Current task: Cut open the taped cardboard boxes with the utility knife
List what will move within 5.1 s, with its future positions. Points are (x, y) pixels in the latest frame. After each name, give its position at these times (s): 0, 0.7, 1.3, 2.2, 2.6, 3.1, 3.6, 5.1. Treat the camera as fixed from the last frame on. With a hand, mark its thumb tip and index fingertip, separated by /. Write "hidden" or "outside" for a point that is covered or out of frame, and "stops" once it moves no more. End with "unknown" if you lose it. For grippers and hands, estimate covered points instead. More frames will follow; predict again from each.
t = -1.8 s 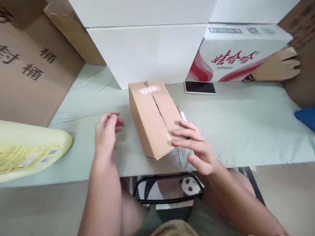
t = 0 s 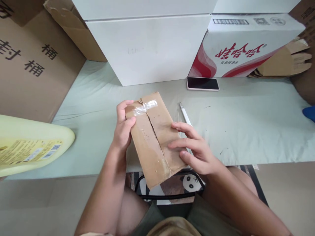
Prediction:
small taped brown cardboard box: (155, 139) (158, 140) (164, 142) stops
white utility knife: (186, 115) (186, 117) (199, 125) (175, 143) (173, 141) (173, 144) (177, 142) (175, 138)
left hand: (135, 118)/(130, 103) (134, 119)/(133, 110) (138, 120)/(138, 111) (145, 124)/(144, 112) stops
right hand: (179, 153)/(169, 151) (189, 126)/(190, 118) (193, 140)/(189, 133) (180, 147)/(171, 143) (178, 145)/(170, 140) (178, 146)/(169, 141) (179, 144)/(169, 139) (179, 144)/(166, 137)

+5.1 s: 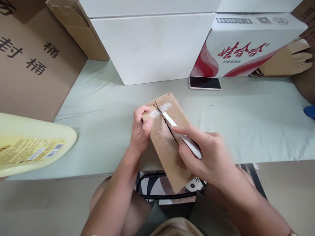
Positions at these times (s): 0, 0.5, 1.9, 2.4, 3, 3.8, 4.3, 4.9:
small taped brown cardboard box: (170, 141) (169, 141) hidden (157, 121) (168, 106) (171, 101) (178, 108) (162, 120)
white utility knife: (183, 135) (187, 138) (185, 111) hidden hidden hidden hidden hidden
right hand: (185, 142)/(172, 134) (188, 144)/(174, 136) (183, 125)/(181, 131) (188, 135)/(177, 121) (177, 131)/(179, 123) (178, 125)/(188, 114) (210, 109)/(198, 109) (203, 111)/(202, 120)

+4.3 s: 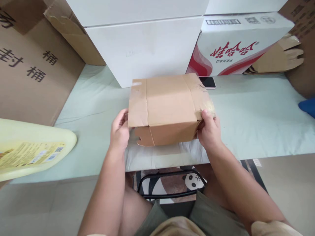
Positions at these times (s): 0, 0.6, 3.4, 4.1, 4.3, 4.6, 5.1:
small taped brown cardboard box: (170, 108) (154, 121) (271, 59) stops
brown cardboard box with torn tape: (78, 34) (78, 34) (78, 34) (61, 56) (61, 66) (118, 115) (155, 118)
left hand: (132, 117)/(132, 113) (112, 111)/(120, 112) (99, 110)/(114, 111) (51, 121)/(67, 122) (50, 130)/(59, 134) (45, 131)/(49, 128) (110, 115)/(129, 110)
right hand: (202, 108)/(192, 108) (196, 110)/(196, 119) unknown

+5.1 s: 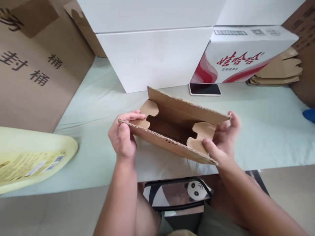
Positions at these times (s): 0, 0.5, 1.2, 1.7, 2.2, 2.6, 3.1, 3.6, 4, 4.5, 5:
left hand: (122, 124)/(140, 118) (143, 117)/(149, 112) (139, 122)/(136, 108) (138, 120)/(137, 108) (142, 119)/(138, 111) (147, 123)/(140, 115) (146, 122)/(143, 114) (155, 126)/(166, 120) (154, 126)/(168, 122) (162, 131)/(176, 130) (165, 130)/(179, 134)
right hand: (201, 138)/(221, 116) (212, 149)/(203, 131) (219, 144)/(210, 125) (211, 141)/(207, 132) (213, 142)/(207, 132) (225, 146)/(210, 131) (212, 144)/(209, 131) (209, 145)/(208, 130) (212, 138)/(208, 131) stops

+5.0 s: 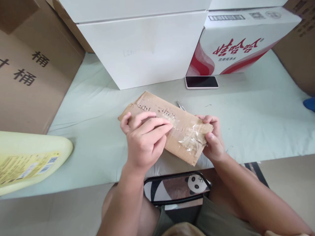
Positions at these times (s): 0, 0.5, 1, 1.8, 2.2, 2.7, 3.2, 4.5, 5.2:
left hand: (157, 127)/(172, 129) (157, 127)/(175, 128) (159, 126)/(175, 131) (147, 125)/(166, 133) (140, 123)/(149, 120) (141, 123)/(147, 119) (134, 121)/(134, 110) (139, 122)/(142, 115) (144, 126)/(160, 126)
right hand: (205, 133)/(203, 125) (205, 133)/(203, 124) (205, 133)/(203, 125) (208, 131)/(189, 126) (210, 133)/(186, 127) (203, 140)/(191, 135) (207, 145)/(190, 135) (200, 151)/(190, 138) (209, 149)/(191, 130)

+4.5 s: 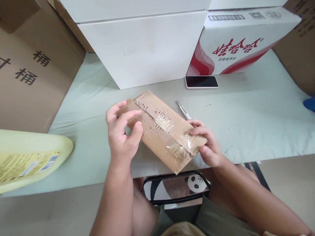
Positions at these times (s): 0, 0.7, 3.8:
brown cardboard box with torn tape: (164, 131) (163, 131) (161, 121)
left hand: (138, 121)/(141, 114) (144, 125)/(159, 126) (138, 121)/(136, 110)
right hand: (198, 150)/(189, 137) (208, 148)/(190, 129) (183, 136)/(174, 112)

